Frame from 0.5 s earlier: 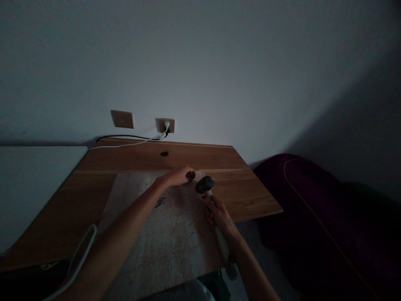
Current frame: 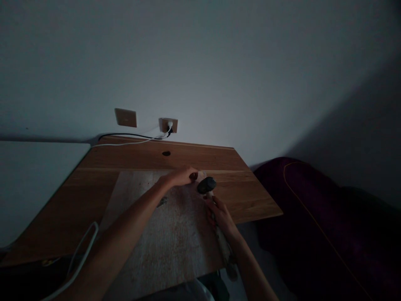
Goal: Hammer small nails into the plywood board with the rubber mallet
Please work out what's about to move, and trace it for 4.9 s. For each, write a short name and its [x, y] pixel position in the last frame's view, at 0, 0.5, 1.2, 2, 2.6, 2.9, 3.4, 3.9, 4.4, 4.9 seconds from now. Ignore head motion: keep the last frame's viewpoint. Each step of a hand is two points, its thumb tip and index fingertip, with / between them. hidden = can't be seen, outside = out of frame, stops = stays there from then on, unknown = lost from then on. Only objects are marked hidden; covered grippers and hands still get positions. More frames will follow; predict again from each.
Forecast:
rubber mallet with black head: [214, 217] [214, 217] [214, 216] [214, 216] [215, 215] [216, 216] [212, 204] [208, 206] [215, 207] [216, 206]
left hand: [192, 179]/[194, 182] [190, 180]/[193, 182] [190, 182]/[193, 183] [192, 181]/[193, 182] [190, 181]/[194, 183] [190, 181]/[193, 183] [189, 180]/[191, 179] [180, 175]/[187, 176] [196, 184]/[191, 184] [196, 182]/[192, 185]
right hand: [204, 199]/[204, 200] [204, 199]/[203, 201] [205, 198]/[204, 201] [205, 198]/[204, 201] [204, 197]/[204, 202] [206, 197]/[205, 201] [204, 185]/[203, 187] [195, 186]/[198, 190] [205, 187]/[208, 191] [206, 187]/[207, 191]

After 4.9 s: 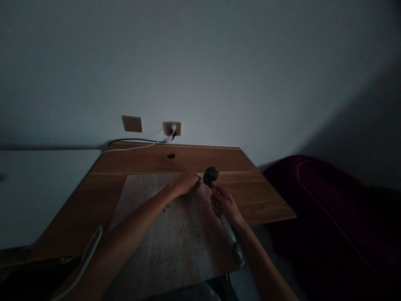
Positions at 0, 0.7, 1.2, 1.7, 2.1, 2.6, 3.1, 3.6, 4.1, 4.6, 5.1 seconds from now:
rubber mallet with black head: [221, 208] [215, 207] [220, 216] [219, 217] [219, 218] [219, 217] [219, 217] [219, 214] [206, 209] [204, 209] [216, 215]
small metal nail: hidden hidden hidden [183, 195] [192, 181] [192, 180] [192, 181] [192, 182] hidden hidden hidden
left hand: [201, 184]/[197, 187] [183, 182]/[182, 182] [162, 209]/[171, 208] [180, 196]/[183, 198] [189, 182]/[192, 183] [190, 184]/[192, 184] [192, 184]/[191, 185] [190, 184]/[191, 184] [181, 187]/[183, 176] [157, 196]/[167, 198] [163, 196]/[168, 198]
right hand: [209, 188]/[212, 193] [202, 188]/[206, 193] [209, 197]/[212, 203] [208, 199]/[211, 205] [209, 198]/[210, 204] [207, 198]/[211, 204] [208, 198]/[211, 205] [209, 196]/[210, 200] [194, 191]/[196, 195] [191, 195]/[192, 196] [203, 197]/[205, 203]

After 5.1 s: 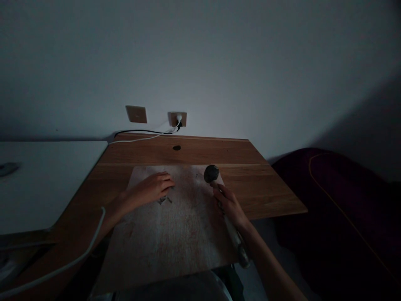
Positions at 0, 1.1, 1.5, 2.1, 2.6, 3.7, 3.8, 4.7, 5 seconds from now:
rubber mallet with black head: [223, 207] [225, 206] [225, 205] [222, 204] [214, 200] [209, 198] [210, 197] [209, 197] [208, 195]
left hand: [169, 187]/[174, 189] [187, 174]/[188, 175] [186, 175]/[190, 175] [187, 175]/[189, 175] [187, 175]/[189, 177] [187, 175]/[188, 176] [187, 175]/[189, 176] [187, 175]/[190, 176] [191, 178]/[190, 176]
right hand: [210, 188]/[212, 194] [213, 188]/[215, 192] [213, 188]/[214, 192] [208, 187]/[209, 190] [202, 183]/[203, 187] [197, 181]/[201, 186] [197, 180]/[201, 185] stops

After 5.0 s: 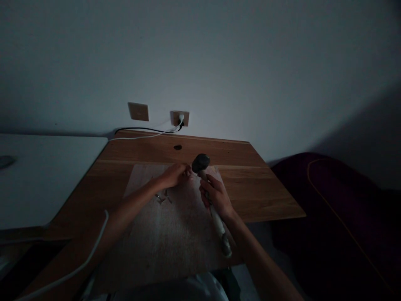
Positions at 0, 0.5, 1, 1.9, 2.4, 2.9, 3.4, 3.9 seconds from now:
rubber mallet with black head: [209, 196] [208, 194] [207, 202] [215, 207] stops
small metal nail: hidden hidden hidden [180, 178] [182, 183] [178, 186] [183, 181] [183, 173]
left hand: [192, 178]/[191, 176] [189, 177]/[189, 173] [167, 187]/[173, 187] [177, 178]/[180, 178] [178, 185]/[182, 185] [168, 192]/[175, 193] [175, 185]/[182, 185] [181, 175]/[182, 175]
right hand: [199, 180]/[201, 183] [199, 178]/[199, 183] [195, 184]/[195, 189] [205, 191]/[205, 196] [206, 191]/[205, 195] [206, 191]/[206, 196] [206, 191]/[205, 194] [206, 190]/[204, 193]

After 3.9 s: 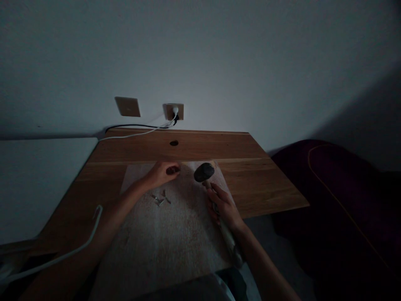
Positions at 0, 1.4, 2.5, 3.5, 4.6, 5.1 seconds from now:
rubber mallet with black head: [215, 205] [214, 205] [206, 212] stops
left hand: [178, 173]/[179, 173] [180, 174]/[177, 174] [164, 199]/[167, 203] [169, 172]/[169, 174] [171, 175]/[171, 173] [172, 175]/[170, 172]
right hand: [205, 188]/[203, 191] [202, 189]/[204, 192] [194, 195]/[196, 201] stops

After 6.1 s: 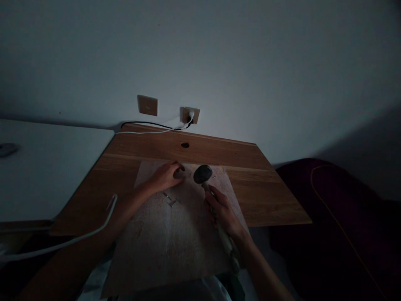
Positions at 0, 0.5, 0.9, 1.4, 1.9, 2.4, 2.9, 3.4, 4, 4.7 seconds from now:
rubber mallet with black head: [214, 208] [200, 200] [199, 199] [197, 200] [211, 211] [214, 216] stops
small metal nail: hidden hidden hidden hidden [167, 198] [170, 173] [172, 174] [173, 174] stops
left hand: [182, 177]/[183, 173] [183, 181]/[185, 165] [181, 175]/[181, 174] [180, 178]/[186, 165] [163, 200]/[168, 199] [168, 177]/[169, 178] [169, 177]/[171, 178] [170, 176]/[173, 177] [175, 173]/[174, 174] [174, 174]/[175, 175]
right hand: [203, 191]/[204, 197] [186, 183]/[189, 188] [188, 181]/[191, 187] [185, 184]/[186, 188] [200, 190]/[201, 195] [203, 194]/[204, 202] stops

